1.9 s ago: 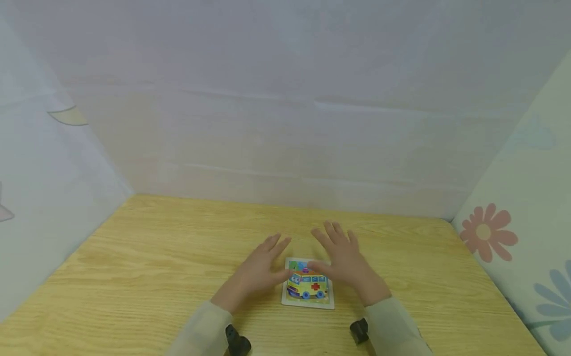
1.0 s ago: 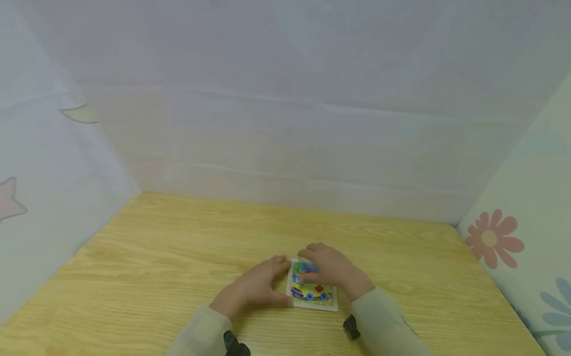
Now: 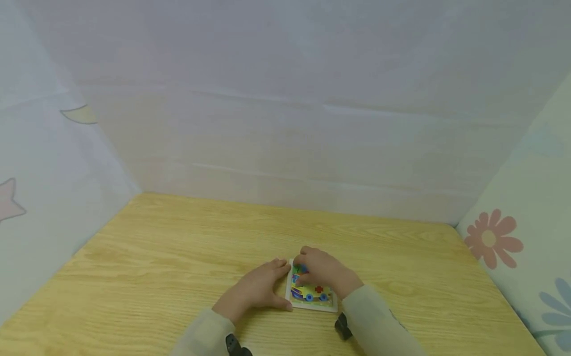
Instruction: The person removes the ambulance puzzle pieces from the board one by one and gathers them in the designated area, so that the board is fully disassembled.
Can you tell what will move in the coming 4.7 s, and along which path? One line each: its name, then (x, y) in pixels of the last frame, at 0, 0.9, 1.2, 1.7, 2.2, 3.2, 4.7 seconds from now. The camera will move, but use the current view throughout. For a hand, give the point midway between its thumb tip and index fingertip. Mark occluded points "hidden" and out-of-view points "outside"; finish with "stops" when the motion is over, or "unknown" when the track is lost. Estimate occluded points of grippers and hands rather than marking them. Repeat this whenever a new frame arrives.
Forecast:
green and blue corner puzzle piece: (299, 268) (299, 269) (299, 269) (300, 267) (301, 266) (311, 263) (345, 268)
right hand: (287, 276) (287, 273) (288, 273) (288, 271) (288, 269) (300, 257) (337, 261)

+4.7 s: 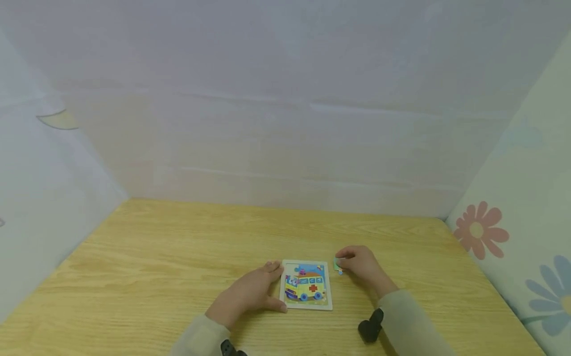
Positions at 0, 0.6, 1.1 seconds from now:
right hand: (330, 260) (332, 256) (333, 246)

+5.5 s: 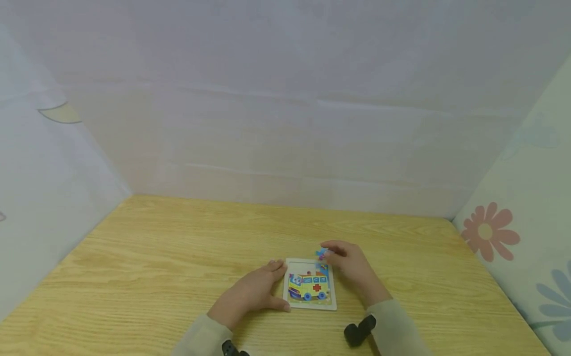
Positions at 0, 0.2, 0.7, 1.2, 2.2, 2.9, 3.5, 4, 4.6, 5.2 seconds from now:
blue puzzle piece with red siren: (322, 254) (329, 255) (346, 259) (358, 262) (361, 265) stops
right hand: (316, 251) (324, 253) (340, 257) (351, 256) (352, 259) (353, 253) (344, 248) (329, 253) (309, 266) (308, 271)

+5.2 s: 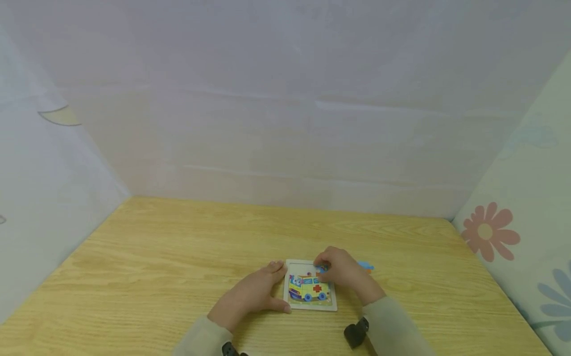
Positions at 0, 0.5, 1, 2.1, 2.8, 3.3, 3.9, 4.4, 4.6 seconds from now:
light blue and orange corner puzzle piece: (322, 269) (322, 271) (321, 269) (321, 269) (322, 268) (322, 267) (324, 267) (332, 265) (337, 264)
right hand: (308, 272) (309, 274) (310, 273) (310, 274) (310, 272) (311, 270) (311, 267) (321, 260) (327, 258)

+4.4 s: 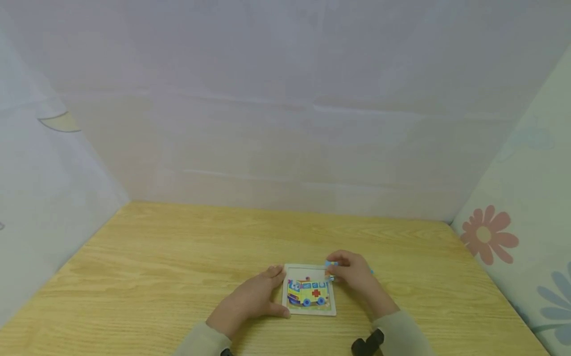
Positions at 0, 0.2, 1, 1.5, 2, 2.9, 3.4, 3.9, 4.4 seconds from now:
light blue and orange corner puzzle piece: (331, 269) (336, 268) (364, 266) (379, 269) stops
right hand: (320, 264) (326, 262) (355, 260) (369, 262) (372, 265) (375, 262) (370, 254) (353, 251) (329, 256)

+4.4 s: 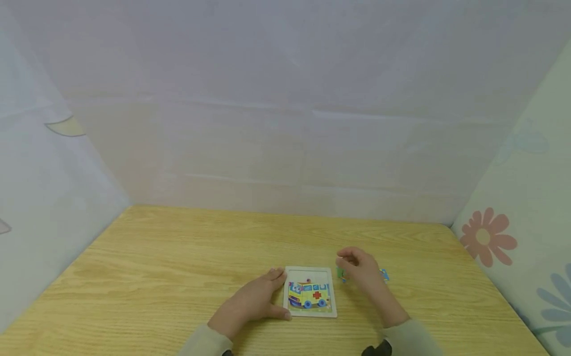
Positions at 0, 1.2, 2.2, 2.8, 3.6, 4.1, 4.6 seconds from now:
right hand: (330, 258) (283, 288) (283, 293) (285, 290) (285, 291) (286, 286) (291, 277)

